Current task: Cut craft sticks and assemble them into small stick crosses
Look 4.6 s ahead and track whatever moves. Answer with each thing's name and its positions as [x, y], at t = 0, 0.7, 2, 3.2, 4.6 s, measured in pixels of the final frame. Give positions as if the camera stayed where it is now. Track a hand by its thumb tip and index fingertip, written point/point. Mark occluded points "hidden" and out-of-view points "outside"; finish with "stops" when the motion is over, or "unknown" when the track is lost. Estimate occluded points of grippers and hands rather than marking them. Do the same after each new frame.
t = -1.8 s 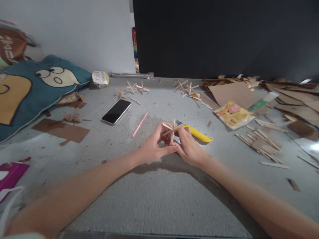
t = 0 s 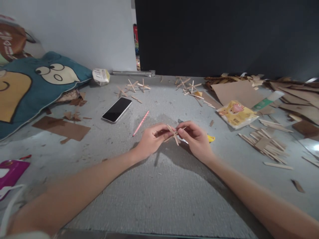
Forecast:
small wooden stick cross: [174, 135] [172, 129] [170, 128] stops
left hand: [175, 132]/[176, 135] [173, 129]/[170, 129] [173, 131]/[165, 137] [160, 124]/[160, 123] [167, 127]/[163, 141]

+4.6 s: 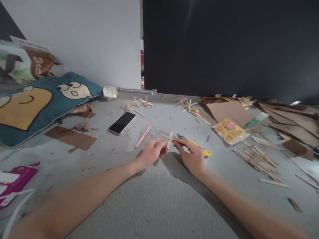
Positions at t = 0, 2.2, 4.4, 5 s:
small wooden stick cross: [170, 140] [183, 116] stops
small bunch of craft sticks: hidden hidden [266, 133] [198, 127]
left hand: [168, 140]/[165, 154] [154, 120]/[162, 119] [155, 128]/[161, 129] [156, 128]/[162, 129]
right hand: [176, 143]/[172, 141] [200, 134]/[196, 131] [254, 132]/[260, 128] [201, 133]/[199, 135]

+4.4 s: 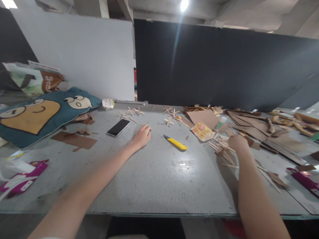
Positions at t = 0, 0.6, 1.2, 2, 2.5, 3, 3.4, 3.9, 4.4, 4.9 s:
black smartphone: [119, 127] [119, 127] [120, 126] [128, 123] [128, 122] [122, 126] [121, 127] [121, 127] [118, 130] [118, 130]
small bunch of craft sticks: [230, 133] [180, 130] [164, 144] [161, 147] stops
left hand: [147, 133]/[152, 133] [148, 133]/[152, 133] [124, 129]/[116, 123] [130, 128]/[125, 118] [130, 128]/[124, 117] [126, 129]/[116, 120] [126, 130]/[117, 122] [124, 131]/[114, 121] [129, 126]/[130, 124] [157, 144]/[158, 149]
right hand: [222, 133]/[226, 130] [182, 135]/[181, 137] [168, 146]/[167, 147] [165, 150]/[165, 151] [164, 149]/[165, 151] [164, 149]/[163, 145] stops

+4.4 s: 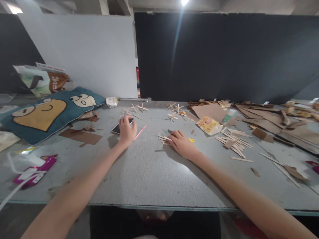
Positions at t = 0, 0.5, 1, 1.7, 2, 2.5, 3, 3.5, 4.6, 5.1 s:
pink pencil: [140, 132] [140, 132] [140, 132] [140, 132] [141, 130] [148, 131] [176, 140] [169, 128] [174, 132] [174, 132]
yellow utility knife: [189, 139] [189, 139] [180, 133] [183, 132] [188, 135] stops
small bunch of craft sticks: [165, 139] [165, 139] [168, 141] [168, 141] [166, 139] [176, 133] [173, 130] stops
left hand: [132, 122]/[133, 119] [161, 138]/[163, 143] [156, 137]/[156, 141] [153, 137]/[157, 137] [140, 132]/[138, 132] [147, 134]/[146, 138] [161, 145]/[164, 146] [161, 143]/[162, 139] [159, 142]/[159, 134] [159, 145]/[160, 134]
right hand: [169, 140]/[168, 141] [168, 143]/[167, 141] [180, 135]/[181, 135] [182, 133]/[182, 132] [169, 142]/[164, 136] [178, 135]/[173, 127] [170, 139]/[169, 143] [164, 128]/[160, 125] [162, 136]/[162, 140] [161, 137]/[164, 141]

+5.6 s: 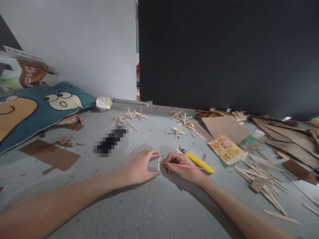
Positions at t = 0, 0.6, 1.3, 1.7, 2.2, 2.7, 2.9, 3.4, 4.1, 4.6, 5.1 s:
pink pencil: [183, 166] [183, 166] [182, 166] [183, 165] [182, 165] [182, 165] [181, 165] [183, 159] [187, 162] [183, 152] [178, 156]
right hand: [162, 163]/[166, 167] [163, 164]/[167, 169] [163, 164]/[167, 168] [163, 163]/[166, 167] [163, 164]/[166, 168] [162, 165]/[167, 167] [161, 165]/[167, 167] [164, 157]/[167, 160] [168, 154]/[172, 157] [167, 154]/[168, 158] [164, 157]/[167, 160]

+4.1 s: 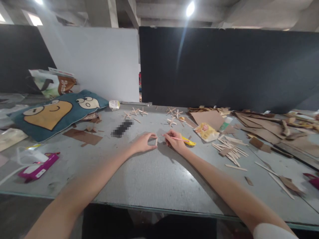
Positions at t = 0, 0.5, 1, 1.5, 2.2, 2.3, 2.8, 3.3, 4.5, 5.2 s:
pink pencil: [174, 138] [172, 132] [169, 135] [168, 136] [168, 135] [168, 135] [168, 135] [171, 133] [173, 144] [173, 147]
left hand: [157, 148]/[157, 137] [157, 147]/[157, 137] [158, 147]/[157, 137] [157, 147]/[157, 138] [157, 147]/[157, 138] [157, 147]/[157, 138] [157, 147]/[157, 138] [157, 142]/[156, 134] [157, 147]/[159, 131] [158, 148]/[159, 129]
right hand: [162, 134]/[166, 138] [161, 135]/[163, 139] [160, 137]/[162, 141] [159, 138]/[162, 141] [159, 138]/[162, 141] [159, 138]/[162, 142] [159, 137]/[162, 141] [163, 133]/[165, 137] [163, 141]/[159, 139] [160, 142]/[161, 144]

